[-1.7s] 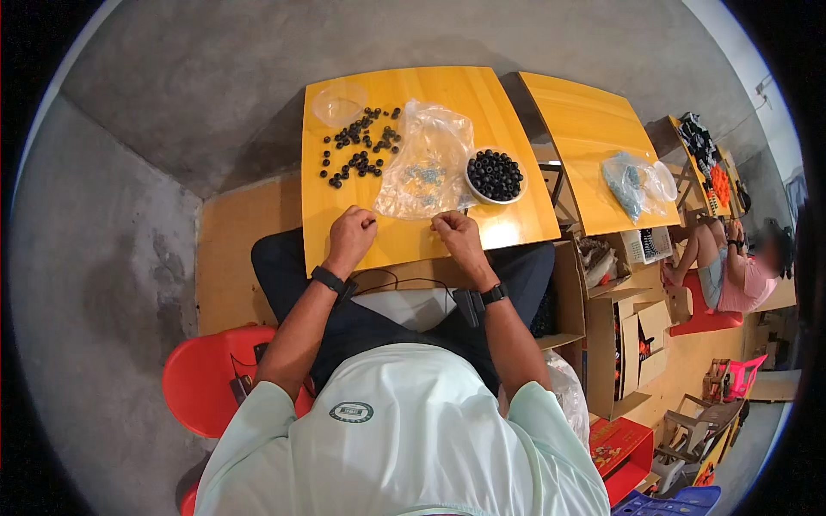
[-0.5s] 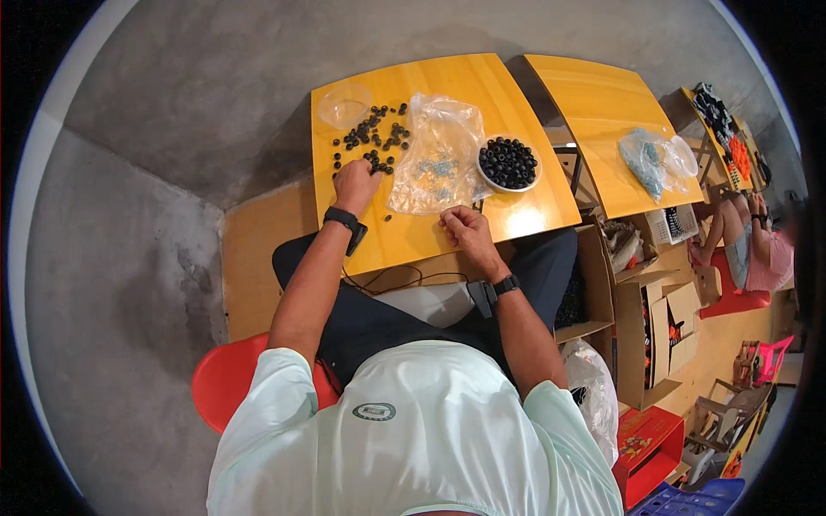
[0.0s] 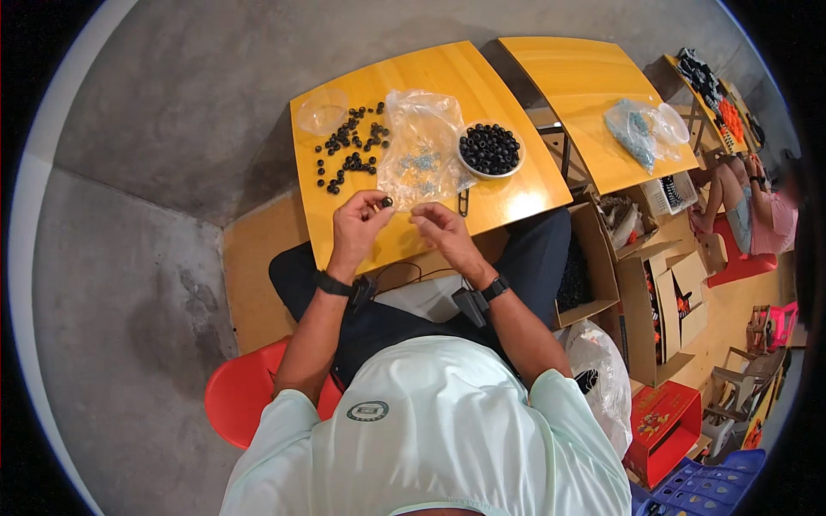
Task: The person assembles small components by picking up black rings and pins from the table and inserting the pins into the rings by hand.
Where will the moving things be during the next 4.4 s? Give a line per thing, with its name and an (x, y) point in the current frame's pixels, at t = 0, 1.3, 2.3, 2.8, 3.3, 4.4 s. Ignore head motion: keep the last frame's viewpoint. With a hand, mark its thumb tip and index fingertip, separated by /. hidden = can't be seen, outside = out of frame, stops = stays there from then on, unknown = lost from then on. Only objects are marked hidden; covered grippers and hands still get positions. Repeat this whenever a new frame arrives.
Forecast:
black plastic ring: (386, 201) (465, 233) (466, 239) (466, 241) (466, 242) (454, 237)
left hand: (389, 210)/(384, 200) (406, 187)/(404, 182) (408, 186)/(409, 182) (409, 181)/(411, 174) (408, 182)/(405, 177) (445, 247)/(451, 239)
right hand: (417, 218)/(413, 216) (472, 229)/(462, 239) (473, 236)/(467, 245) (470, 238)/(465, 248) (472, 238)/(466, 247) (457, 242)/(447, 239)

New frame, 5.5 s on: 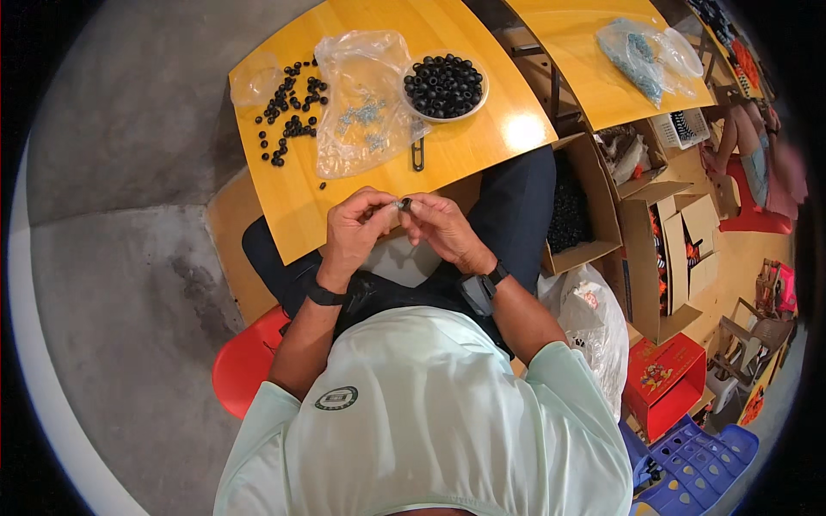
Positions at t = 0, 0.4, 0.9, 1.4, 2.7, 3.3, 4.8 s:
black plastic ring: (405, 204) (404, 199) (402, 204) (401, 202) (406, 204) (405, 199) (382, 211)
small metal spring pin: (398, 204) (395, 201) (391, 201) (390, 202) (394, 210) (393, 205) (372, 213)
left hand: (395, 211)/(398, 204) (387, 204)/(391, 199) (386, 206)/(386, 203) (386, 208)/(384, 203) (391, 214)/(392, 211) (389, 212)/(389, 208) (366, 218)/(365, 213)
right hand: (414, 203)/(399, 206) (414, 198)/(399, 203) (409, 204)/(395, 200) (407, 203)/(395, 201) (415, 202)/(400, 206) (413, 200)/(397, 199) (389, 208)/(379, 213)

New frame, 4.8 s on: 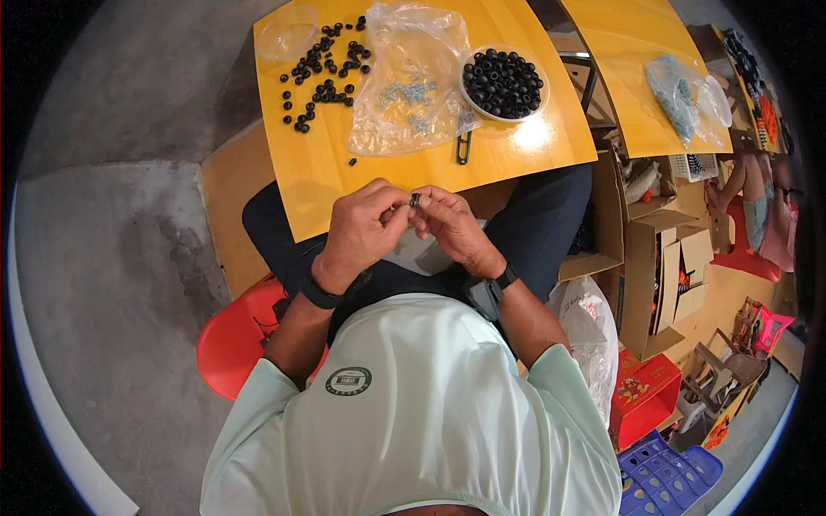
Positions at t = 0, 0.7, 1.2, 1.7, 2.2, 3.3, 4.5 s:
black plastic ring: (416, 199) (418, 208) (415, 216) (428, 205) (430, 201) (422, 210) (418, 213)
small black plastic pin: (352, 161) (352, 161) (352, 161) (352, 161) (354, 165) (415, 209) (414, 215)
left hand: (403, 205)/(403, 201) (405, 213)/(409, 206) (414, 227)/(416, 210) (361, 182)/(357, 173) (356, 173)/(354, 169) (408, 213)/(415, 202) (410, 216)/(420, 206)
right hand: (424, 197)/(411, 200) (421, 209)/(410, 210) (425, 211)/(407, 218) (438, 202)/(426, 211) (440, 200)/(426, 208) (433, 206)/(416, 213) (423, 211)/(410, 216)

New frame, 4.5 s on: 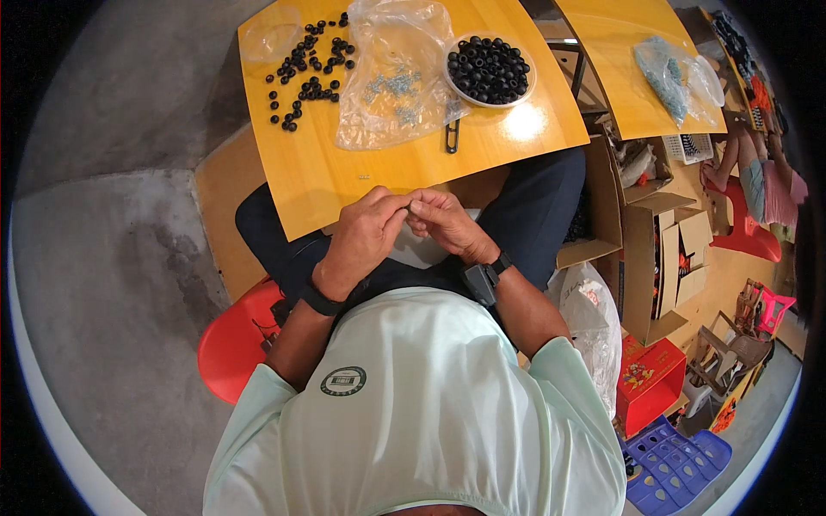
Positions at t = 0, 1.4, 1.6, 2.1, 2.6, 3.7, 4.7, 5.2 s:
left hand: (401, 208)/(410, 198) (399, 215)/(401, 199) (396, 209)/(399, 197) (399, 212)/(404, 197) (405, 211)/(408, 193) (406, 203)/(408, 196) (391, 202)/(393, 191) (394, 209)/(399, 196)

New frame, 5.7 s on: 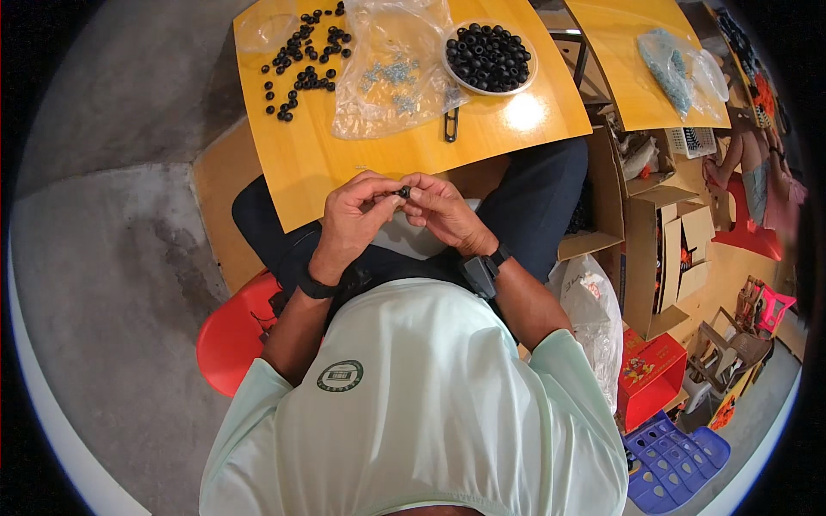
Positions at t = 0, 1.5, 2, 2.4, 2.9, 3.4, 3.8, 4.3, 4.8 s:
black plastic ring: (405, 192) hidden (399, 200) (404, 196) (401, 195) (397, 196) (404, 194) (412, 191) (437, 181)
left hand: (394, 200)/(399, 188) (398, 198)/(404, 186) (399, 204)/(412, 188) (403, 201)/(410, 187) (402, 199)/(409, 183) (405, 203)/(408, 185) (414, 188)/(412, 188) (406, 176)/(412, 184) (340, 167)/(341, 170)
right hand: (414, 192)/(402, 188) (405, 194)/(391, 191) (405, 200)/(392, 201) (411, 192)/(396, 199) (409, 188)/(393, 199) (403, 195)/(391, 200) (402, 200)/(390, 203) (418, 190)/(399, 193) (453, 181)/(426, 177)

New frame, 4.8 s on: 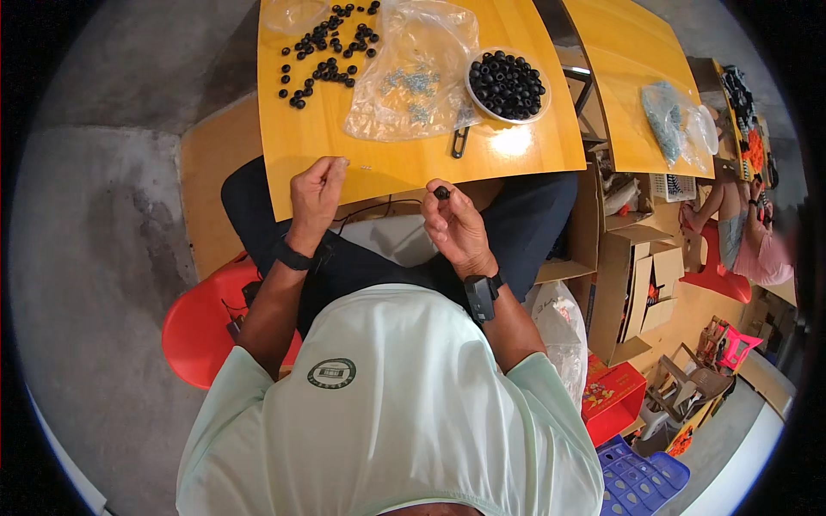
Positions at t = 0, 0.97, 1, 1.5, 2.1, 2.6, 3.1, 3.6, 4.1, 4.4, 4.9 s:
black plastic ring: hidden hidden hidden hidden hidden hidden hidden (383, 175) (388, 192) (392, 195) (409, 141)
left hand: (345, 163)/(345, 167) (364, 172)/(362, 169) (365, 171)/(362, 168) (334, 153)/(332, 151) (343, 146)/(342, 146) (347, 95)/(348, 88) (342, 94)/(340, 92) (379, 180)/(374, 171) (384, 199)/(380, 183) (389, 202)/(388, 187) (336, 125)/(330, 122)
right hand: (457, 195)/(431, 187) (604, 235)/(603, 227) (605, 240)/(605, 232) (589, 229)/(590, 222) (595, 236)/(586, 233) (577, 199)/(573, 191) (515, 187)/(506, 180) (398, 170)/(379, 179) (401, 186)/(389, 196) (403, 188)/(394, 197) (418, 140)/(408, 144)

